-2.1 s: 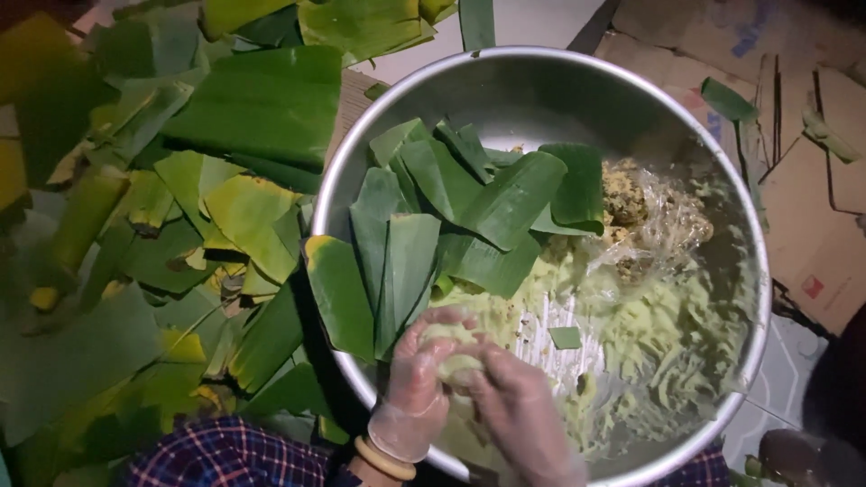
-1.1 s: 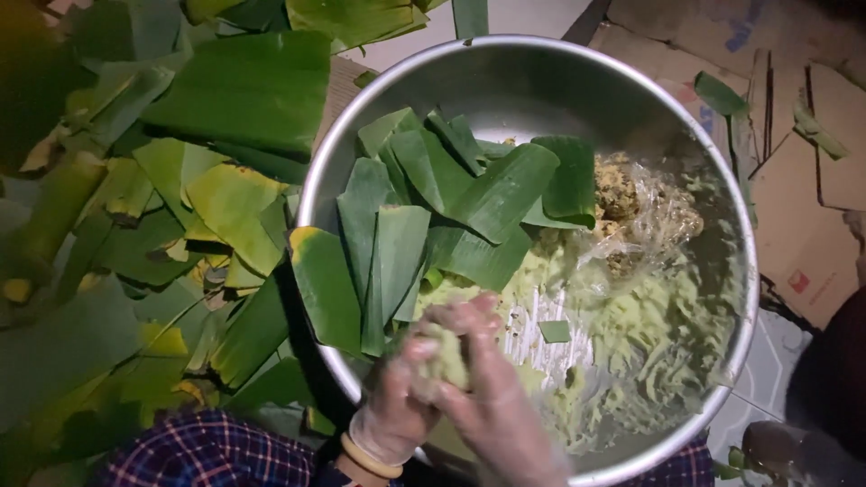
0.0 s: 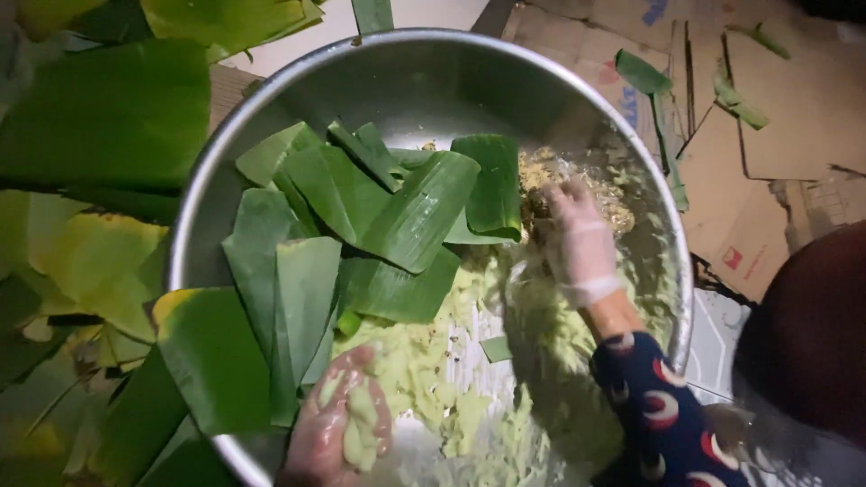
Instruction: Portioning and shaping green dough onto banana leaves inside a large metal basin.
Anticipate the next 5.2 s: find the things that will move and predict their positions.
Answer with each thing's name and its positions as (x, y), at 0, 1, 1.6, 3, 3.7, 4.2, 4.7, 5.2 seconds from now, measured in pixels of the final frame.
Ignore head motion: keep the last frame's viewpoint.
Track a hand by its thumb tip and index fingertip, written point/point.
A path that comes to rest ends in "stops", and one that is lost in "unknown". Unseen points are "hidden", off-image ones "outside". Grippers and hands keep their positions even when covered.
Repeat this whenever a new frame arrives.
portion of pale green dough: (357, 422) (371, 383) (361, 404) (349, 395) (313, 381) (306, 386) (352, 395) (327, 409)
pinch of yellow-brown filling: hidden (540, 208) (370, 396) hidden hidden hidden hidden hidden
left hand: (352, 377)/(377, 350) (369, 377)/(385, 335) (398, 420)/(358, 354) (353, 397)/(355, 329) (324, 398)/(316, 341) (291, 384)/(291, 332) (300, 391)/(353, 338) (301, 386)/(342, 330)
right hand: (551, 192)/(558, 180) (536, 210)/(527, 206) (401, 409)/(388, 375) (368, 410)/(346, 337) (329, 428)/(329, 366) (356, 405)/(395, 326) (352, 411)/(354, 371) (328, 442)/(319, 365)

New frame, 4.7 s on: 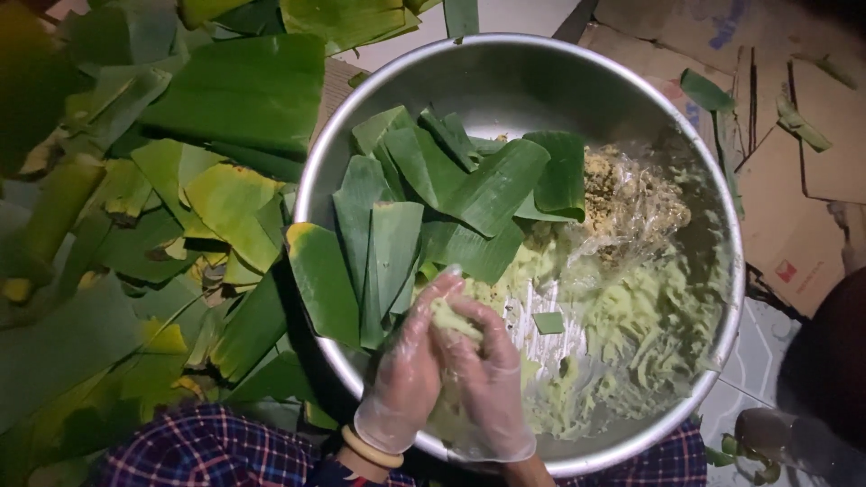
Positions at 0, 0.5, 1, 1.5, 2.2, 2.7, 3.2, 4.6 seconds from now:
portion of pale green dough: (452, 322) (430, 331) (436, 332) (433, 328) (440, 337) (432, 330) (404, 328) (419, 357)
left hand: (420, 305)/(458, 276) (414, 307)/(442, 273) (435, 315)/(453, 281) (418, 327)/(428, 270) (439, 345)/(450, 300) (447, 328)/(439, 286) (415, 326)/(402, 287) (411, 328)/(408, 296)
right hand: (446, 339)/(451, 307) (428, 358)/(430, 292) (424, 351)/(425, 296) (437, 342)/(440, 282) (441, 357)/(440, 301) (434, 351)/(432, 314) (434, 354)/(433, 340) (449, 421)/(436, 410)

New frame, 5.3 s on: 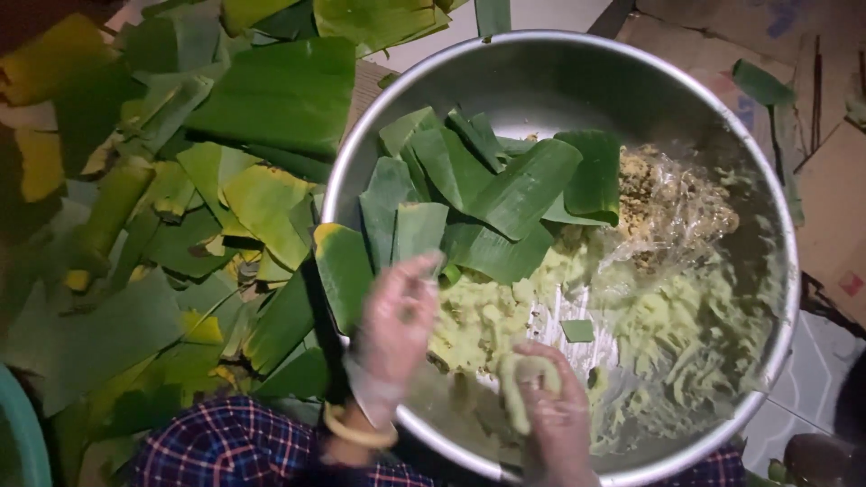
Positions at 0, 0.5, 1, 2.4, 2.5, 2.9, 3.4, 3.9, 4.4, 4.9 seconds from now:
portion of pale green dough: (522, 386) (544, 364) (535, 366) (564, 355) (561, 359) (566, 355) (598, 358) (515, 355) (448, 345) (446, 338)
yellow-tipped banana leaf piece: (418, 243) (466, 274) (432, 260) (477, 340) (475, 340) (437, 292) (521, 267) (460, 290) (478, 288) (483, 316)
left hand: (434, 292)/(436, 255) (445, 294)/(441, 219) (407, 289)/(384, 216) (442, 314)/(433, 301) (443, 315)/(438, 287) (467, 327)/(534, 311) (483, 250)/(486, 238) (446, 359)/(476, 334) (419, 316)/(431, 299) (426, 322)/(434, 297)
right hand: (520, 372)/(520, 351) (550, 349)/(537, 322) (565, 338)/(529, 324) (579, 350)/(567, 311) (573, 352)/(561, 312) (580, 343)/(570, 310) (615, 347)/(601, 315) (519, 361)/(523, 308) (459, 360)/(464, 298) (496, 345)/(488, 294)

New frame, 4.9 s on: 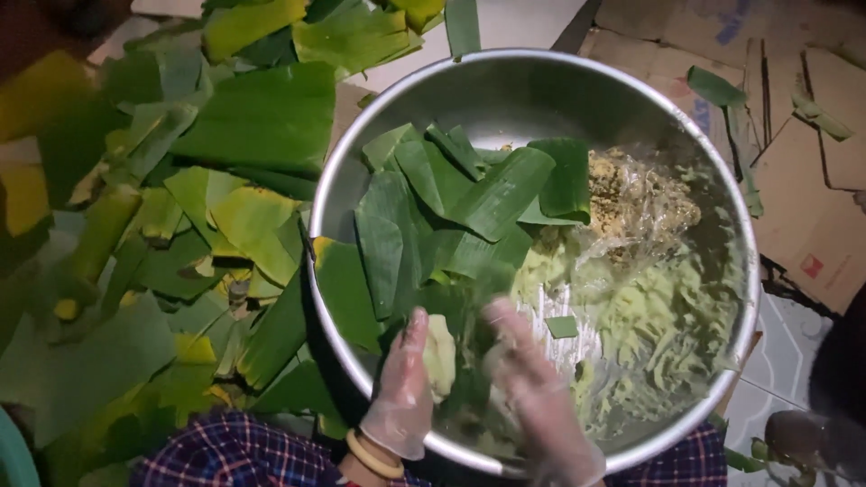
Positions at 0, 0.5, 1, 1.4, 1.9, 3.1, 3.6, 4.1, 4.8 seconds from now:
portion of pale green dough: (438, 356) (432, 355) (432, 362) (280, 335) (408, 350) (469, 359) (459, 368) stops
yellow-tipped banana leaf piece: (474, 331) (467, 337) (470, 346) (567, 344) (697, 364) (500, 376) (496, 373) (501, 399) (497, 351)
small dark green banana leaf piece: (436, 303) (431, 305) (436, 316) (323, 384) (414, 331) (459, 316) (450, 315) (459, 311) (447, 312)
left hand: (418, 341)/(425, 315) (444, 328)/(440, 327) (419, 319)/(445, 341) (268, 302)/(288, 268) (425, 342)/(431, 308) (494, 373)/(485, 361) (479, 360)/(473, 337) (466, 356)/(464, 323) (467, 353)/(473, 336)
right hand: (485, 362)/(476, 311) (488, 357)/(517, 307) (494, 356)/(496, 311) (577, 340)/(568, 328) (685, 374)/(684, 365) (494, 379)/(495, 388) (498, 376)/(497, 386) (529, 404)/(506, 388) (519, 362)/(512, 358)

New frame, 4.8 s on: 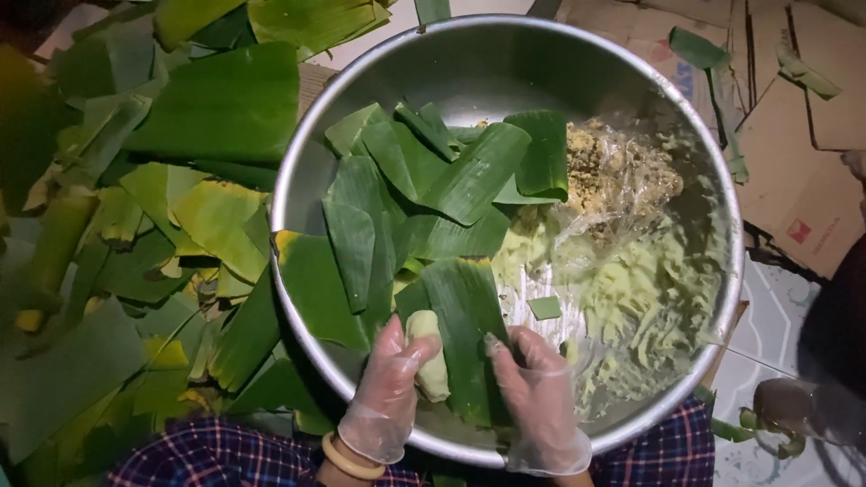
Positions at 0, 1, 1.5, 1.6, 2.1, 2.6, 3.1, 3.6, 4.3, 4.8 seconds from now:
portion of pale green dough: (428, 354) (435, 352) (439, 353) (439, 354) (444, 355) (445, 358) (446, 360) (444, 362) (443, 362) (435, 364)
small dark green banana leaf piece: (413, 300) (418, 303) (426, 301) (426, 302) (433, 304) (434, 307) (435, 311) (435, 313) (433, 313) (417, 314)
left hand: (434, 343)/(442, 324) (413, 372)/(430, 327) (430, 361)/(429, 328) (435, 339)/(412, 321) (449, 343)/(446, 292) (451, 348)/(437, 292) (452, 351)/(436, 297) (451, 355)/(436, 301) (448, 352)/(430, 303) (432, 343)/(436, 340)
right hand: (492, 348)/(485, 344) (481, 355)/(475, 347) (480, 357)/(472, 357) (480, 359)/(471, 357) (481, 366)/(473, 356) (482, 371)/(472, 361) (479, 376)/(471, 367) (475, 377)/(468, 371) (474, 378)/(468, 374) (484, 360)/(473, 342)

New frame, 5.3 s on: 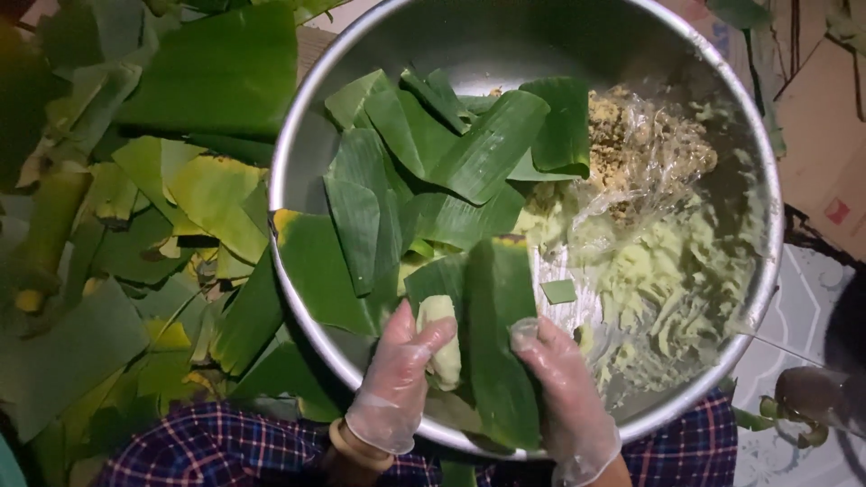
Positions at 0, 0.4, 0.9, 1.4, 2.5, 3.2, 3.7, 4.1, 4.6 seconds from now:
portion of pale green dough: (440, 341) (451, 345) (446, 345) (439, 334) (446, 345) (432, 325) (439, 345) (450, 328) (444, 356)
yellow-tipped banana leaf piece: (502, 341) (493, 319) (476, 325) (458, 284) (472, 279) (452, 296) (460, 302) (459, 291) (452, 315)
small dark green banana leaf piece: (436, 284) (438, 285) (431, 284) (418, 288) hidden hidden (414, 279) (420, 279) hidden
left hand: (450, 329)/(457, 313) (421, 308)/(458, 303) (433, 306)/(462, 289) (417, 307)/(453, 297) (413, 310)/(441, 298) (409, 308)/(419, 298) (426, 295)/(447, 291) (432, 339)/(415, 299) (426, 312)/(456, 296)
right hand: (507, 337)/(497, 338) (510, 327)/(505, 310) (485, 343)/(503, 291) (444, 358)/(437, 309) (463, 352)/(444, 305) (444, 409)/(424, 339) (460, 356)/(491, 284) (445, 359)/(470, 303) (444, 374)/(430, 335)

